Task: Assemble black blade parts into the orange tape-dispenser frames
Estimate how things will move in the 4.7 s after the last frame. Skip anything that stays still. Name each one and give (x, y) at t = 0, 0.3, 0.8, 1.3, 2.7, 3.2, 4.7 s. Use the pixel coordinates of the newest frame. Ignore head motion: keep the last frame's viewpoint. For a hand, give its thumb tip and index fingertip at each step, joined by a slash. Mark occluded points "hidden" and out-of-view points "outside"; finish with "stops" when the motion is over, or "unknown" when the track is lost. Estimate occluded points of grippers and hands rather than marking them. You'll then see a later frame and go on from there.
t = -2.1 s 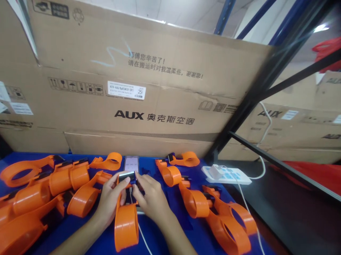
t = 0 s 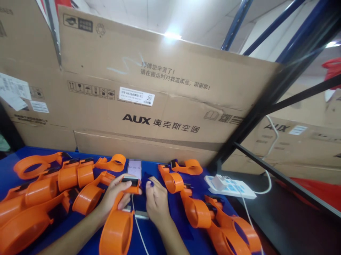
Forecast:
orange tape dispenser frame: (117, 223) (120, 219) (121, 218) (124, 221) (119, 213) (120, 214) hidden
black roller: (130, 182) (127, 178) (127, 179) (129, 180) (143, 195) (137, 196) (136, 196)
silver metal blade: hidden hidden hidden (129, 176) (125, 172) (127, 172) (137, 206)
left hand: (133, 180)/(135, 182) (129, 177)/(132, 178) (129, 177)/(131, 179) (133, 180)/(133, 181) (128, 173)/(130, 173) (130, 174)/(132, 173) unknown
right hand: (147, 182)/(139, 186) (164, 172)/(157, 177) (160, 177)/(157, 169) (154, 177)/(150, 170) (141, 196)/(143, 195) (142, 193)/(139, 192) (143, 209)/(143, 210)

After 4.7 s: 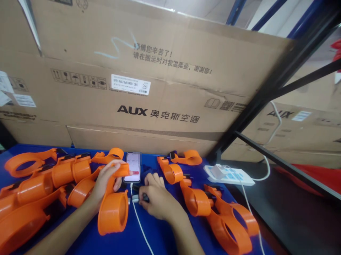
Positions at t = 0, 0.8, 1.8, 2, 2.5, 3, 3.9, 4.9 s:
orange tape dispenser frame: hidden (115, 204) (130, 199) (149, 177) (111, 210) (97, 216) (90, 194) (81, 181)
orange tape dispenser frame: (82, 169) (82, 169) (82, 169) (82, 169) (82, 169) (80, 164) (77, 155) (107, 216)
orange tape dispenser frame: (62, 174) (62, 174) (62, 174) (62, 174) (62, 174) (62, 168) (62, 155) (81, 217)
orange tape dispenser frame: (83, 191) (83, 191) (83, 191) (83, 191) (83, 191) (83, 191) (67, 193) (66, 177)
black roller: hidden hidden hidden hidden hidden hidden (75, 135) (120, 173)
blue plastic guard: hidden hidden hidden hidden hidden hidden (86, 168) (141, 195)
right hand: (142, 201)/(142, 202) (142, 201)/(140, 199) (129, 206)/(127, 177) (153, 171)/(149, 160) (109, 217)/(110, 191) (95, 244)/(99, 197) (97, 206)/(103, 180) (143, 197)/(131, 168)

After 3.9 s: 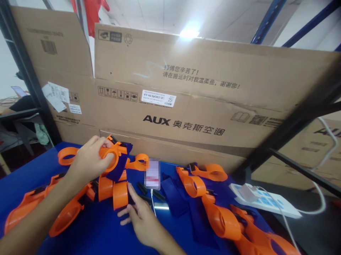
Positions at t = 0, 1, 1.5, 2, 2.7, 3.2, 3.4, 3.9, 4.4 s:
orange tape dispenser frame: (120, 193) (115, 181) stops
orange tape dispenser frame: (115, 156) (142, 213) (140, 224) (158, 223) (171, 222) (150, 218) (152, 224) (150, 222) (152, 215)
orange tape dispenser frame: (103, 155) (124, 209) (111, 217) (101, 223) (98, 211) stops
orange tape dispenser frame: (140, 163) (140, 163) (140, 163) (140, 163) (140, 163) (140, 163) (139, 161) (120, 157) (120, 157)
orange tape dispenser frame: (106, 188) (104, 175) stops
black roller: (112, 140) (151, 177) (136, 191) (159, 183) (168, 177) (157, 182) (160, 194) (155, 188) (152, 178)
blue plastic guard: (118, 169) (171, 200) (155, 191) (167, 189) (172, 199) (159, 201) (161, 214) (158, 208) (154, 195)
silver metal blade: hidden hidden hidden hidden hidden hidden (161, 188) (156, 184) (151, 174)
left hand: (109, 151)/(109, 147) (129, 216)/(133, 203) unknown
right hand: (126, 204)/(129, 182) (174, 202)/(157, 174) (157, 186)/(146, 194) (168, 176)/(155, 179) (176, 175)/(162, 172) (175, 171)/(165, 167) (151, 159)/(146, 158) (151, 147)/(142, 152) (158, 187)/(158, 187)

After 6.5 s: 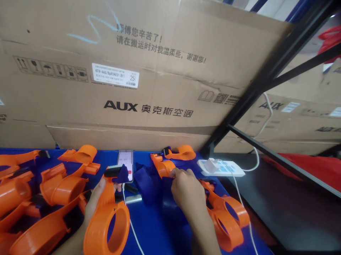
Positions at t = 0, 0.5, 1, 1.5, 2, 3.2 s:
orange tape dispenser frame: (108, 221) (111, 223) (110, 221) (116, 220) (119, 224) (113, 227)
black roller: (112, 172) (116, 173) (115, 172) (125, 176) (121, 180) (124, 180)
blue plastic guard: (168, 191) (153, 188) hidden hidden hidden hidden
left hand: (102, 172)/(109, 166) (109, 176)/(117, 183) (109, 177)/(116, 183) (120, 179)/(124, 180) (126, 179)/(127, 182) (124, 174)/(123, 193)
right hand: (179, 178)/(171, 176) (163, 178)/(157, 179) unknown

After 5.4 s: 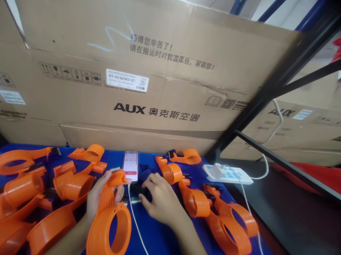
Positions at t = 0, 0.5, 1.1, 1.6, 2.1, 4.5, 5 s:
orange tape dispenser frame: (109, 222) (119, 221) (117, 224) (109, 221) (112, 220) (99, 198) (99, 175)
orange tape dispenser frame: (55, 225) (55, 225) (55, 225) (55, 225) (55, 225) hidden (91, 230)
silver metal blade: (115, 170) (123, 173) (141, 180) (135, 201) (134, 200) (139, 201) (139, 201)
left hand: (114, 169)/(125, 178) (124, 171)/(129, 183) (129, 174)/(130, 183) (113, 168)/(121, 175) (116, 169)/(125, 173) unknown
right hand: (143, 194)/(142, 190) (140, 194)/(139, 188) (146, 180)/(147, 183) (142, 201)/(141, 204) (141, 201)/(142, 202) (99, 224)/(103, 191) (119, 199)/(115, 186)

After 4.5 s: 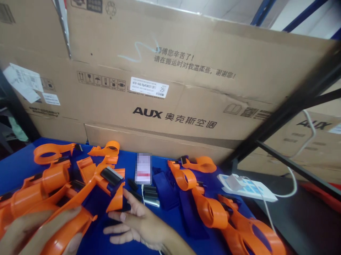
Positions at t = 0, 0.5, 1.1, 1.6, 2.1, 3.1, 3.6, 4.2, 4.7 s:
orange tape dispenser frame: (117, 195) (117, 173) stops
orange tape dispenser frame: hidden (114, 222) (142, 219) (139, 209) (139, 215) (118, 213) (126, 219) stops
blue plastic guard: hidden (129, 205) (148, 198) (149, 189) (142, 196) (185, 197) (187, 204) (190, 210) (192, 209)
right hand: (122, 218)/(120, 189) (139, 197)/(132, 185) (154, 182)/(148, 179) (151, 184)/(151, 171) (147, 186)/(144, 192) (190, 181)/(184, 177) (195, 185)/(192, 186) (196, 187)/(193, 189) (201, 184)/(197, 187)

